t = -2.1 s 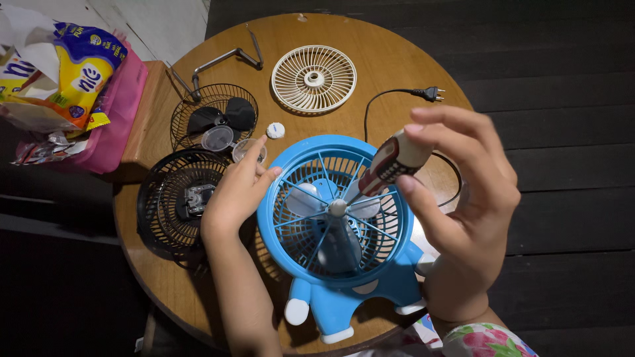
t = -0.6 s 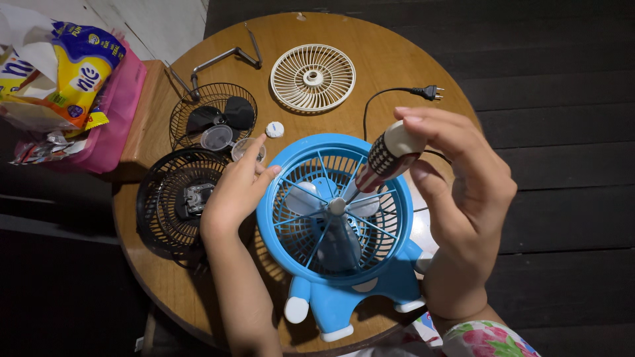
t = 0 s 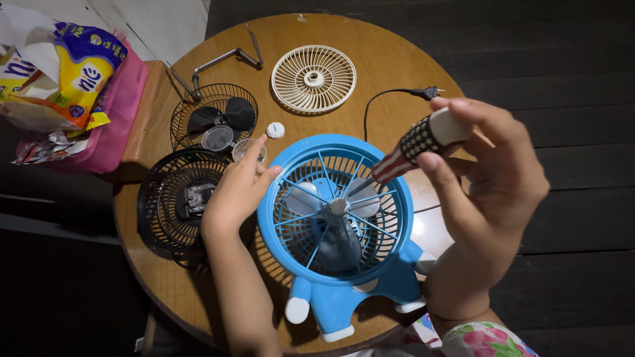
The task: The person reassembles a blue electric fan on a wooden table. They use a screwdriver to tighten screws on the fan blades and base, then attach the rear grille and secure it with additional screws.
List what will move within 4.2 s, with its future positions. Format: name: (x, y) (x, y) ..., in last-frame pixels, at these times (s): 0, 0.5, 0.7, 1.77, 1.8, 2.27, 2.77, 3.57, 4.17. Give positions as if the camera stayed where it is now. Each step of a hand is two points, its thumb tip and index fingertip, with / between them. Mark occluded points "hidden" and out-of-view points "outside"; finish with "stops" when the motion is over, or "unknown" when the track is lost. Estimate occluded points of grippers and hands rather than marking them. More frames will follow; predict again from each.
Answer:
stars-and-stripes screwdriver: (405, 154) (444, 153) (442, 154) hidden hidden (487, 153) (482, 158) (476, 159) (474, 159)
left hand: (279, 169)/(265, 133) (307, 188)/(299, 120) (331, 198)/(334, 129) (237, 138)/(230, 107) (238, 140)/(234, 110) (238, 152)/(247, 128) (264, 158)/(266, 136) (244, 142)/(248, 124) (247, 145)/(250, 127)
right hand: (421, 145)/(451, 103) (495, 155)/(545, 122) (501, 159)/(550, 124) unknown

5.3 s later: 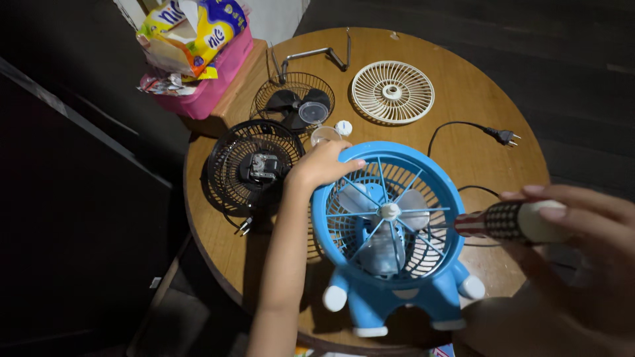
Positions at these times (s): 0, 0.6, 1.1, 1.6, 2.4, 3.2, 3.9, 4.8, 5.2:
stars-and-stripes screwdriver: (491, 222) (527, 292) (541, 286) (546, 294) (498, 241) (494, 243) (491, 242) (488, 238) (459, 243)
blue electric fan: (389, 218) (394, 187) (417, 224) (429, 228) (421, 221) stops
white fan hub piece: (390, 211) (397, 177) (419, 220) (431, 224) (423, 217) stops
left hand: (364, 165)/(354, 156) (340, 154)/(316, 128) (363, 224)/(325, 182) (364, 237)/(339, 193) (362, 235)/(335, 191) stops
right hand: (501, 241)/(546, 194) (593, 326)/(589, 289) (604, 329)/(601, 303) (580, 340)/outside (517, 261)/(555, 233) (513, 266)/(549, 236) (511, 261)/(546, 233) (508, 260)/(544, 232) (469, 268)/(484, 243)

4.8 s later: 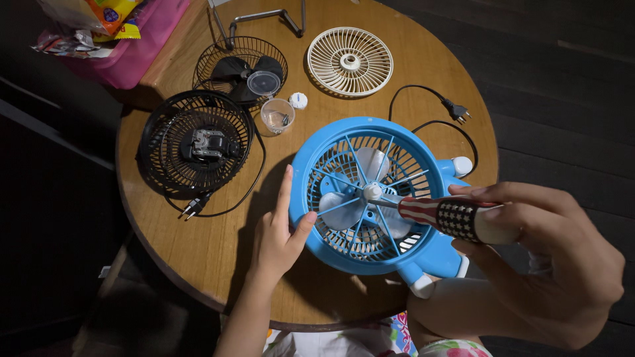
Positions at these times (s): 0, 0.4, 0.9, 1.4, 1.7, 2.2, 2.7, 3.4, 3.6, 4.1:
stars-and-stripes screwdriver: (437, 213) (407, 220) (414, 229) (402, 230) (416, 204) (441, 194) (442, 211) (445, 217) (427, 212) (434, 201)
blue electric fan: (370, 195) (373, 197) (376, 208) (373, 211) (374, 204) (374, 202) (376, 200) (380, 203) stops
white fan hub piece: (372, 192) (375, 194) (379, 203) (377, 206) (378, 197) (379, 196) (381, 195) (385, 196) (387, 194) (388, 192)
left hand: (313, 212)/(286, 168) (312, 212)/(286, 166) (314, 212)/(288, 167) (315, 221)/(270, 180) (341, 243)/(292, 207) (349, 249)/(318, 210) (348, 253)/(321, 214) (352, 252)/(323, 214) stops
right hand: (455, 235)/(491, 206) (416, 246)/(431, 220) (410, 245)/(441, 213) (397, 254)/(407, 216) (414, 225)/(433, 190) (441, 214)/(453, 181) (466, 242)/(444, 208) (419, 247)/(419, 185) (424, 231)/(415, 198) (427, 217)/(422, 174)

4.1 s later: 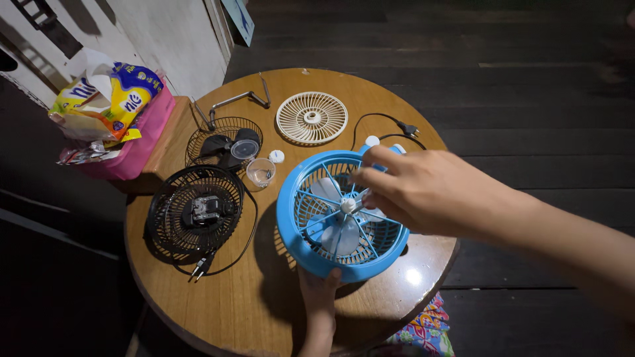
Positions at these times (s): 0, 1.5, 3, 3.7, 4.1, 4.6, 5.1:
stars-and-stripes screwdriver: (369, 196) (378, 196) (389, 188) (394, 194) (393, 207) (388, 201) (403, 200)
left hand: (340, 267)/(311, 243) (339, 270)/(309, 247) (337, 271)/(312, 246) (336, 271)/(315, 247) (337, 268)/(312, 246) (337, 270)/(312, 248) (327, 271)/(303, 252)
right hand: (367, 209)/(356, 179) (369, 214)/(360, 168) (382, 204)/(377, 150) (394, 208)/(397, 172) (401, 227)/(386, 181) (399, 216)/(380, 191) (407, 221)/(394, 195)

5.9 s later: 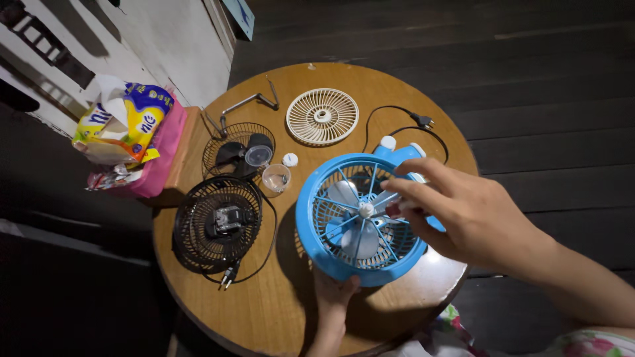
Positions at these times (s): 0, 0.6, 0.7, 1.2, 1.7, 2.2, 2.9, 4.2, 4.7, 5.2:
stars-and-stripes screwdriver: (401, 208) (393, 190) (401, 191) (403, 194) (401, 208) (407, 196) (404, 201) (422, 217) (441, 229) (439, 222)
left hand: (356, 277)/(329, 251) (356, 269)/(329, 236) (354, 273)/(329, 242) (345, 290)/(323, 258) (349, 284)/(330, 255) stops
right hand: (412, 217)/(392, 187) (388, 201)/(377, 174) (403, 200)/(387, 170) (410, 211)/(401, 172) (417, 238)/(413, 194) (413, 218)/(428, 167) (420, 218)/(427, 186) (451, 246)/(472, 219) (460, 251)/(503, 236) (452, 245)/(506, 222)

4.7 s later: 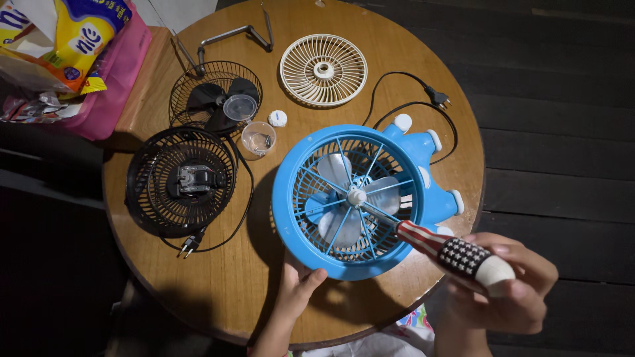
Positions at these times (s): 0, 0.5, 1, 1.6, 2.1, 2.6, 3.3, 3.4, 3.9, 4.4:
stars-and-stripes screwdriver: (442, 249) (442, 241) (448, 225) (438, 231) (417, 202) (405, 171) (400, 165) (403, 164) (438, 144) (421, 138)
blue electric fan: (353, 201) (353, 200) (353, 200) (348, 195) (339, 174) (337, 153) (338, 153) (338, 154) (341, 154) (341, 162)
white fan hub piece: (356, 197) (356, 196) (357, 196) (351, 191) (342, 167) (337, 145) (340, 140) (339, 141) (356, 139) (343, 136)
left hand: (321, 272)/(306, 232) (322, 272)/(305, 231) (322, 271)/(305, 230) (314, 255)/(302, 223) (300, 229)/(277, 194) (304, 205)/(300, 185) (307, 212)/(301, 180) (307, 211)/(300, 181) (303, 213)/(250, 171) (342, 164)/(327, 88)
right hand: (457, 278)/(519, 280) (450, 269)/(528, 265) (471, 271)/(552, 245) (455, 260)/(509, 251) (422, 220)/(471, 207) (424, 188)/(458, 164) (416, 184)/(465, 169) (423, 180)/(474, 168) (480, 153)/(523, 141) (472, 145)/(484, 133)

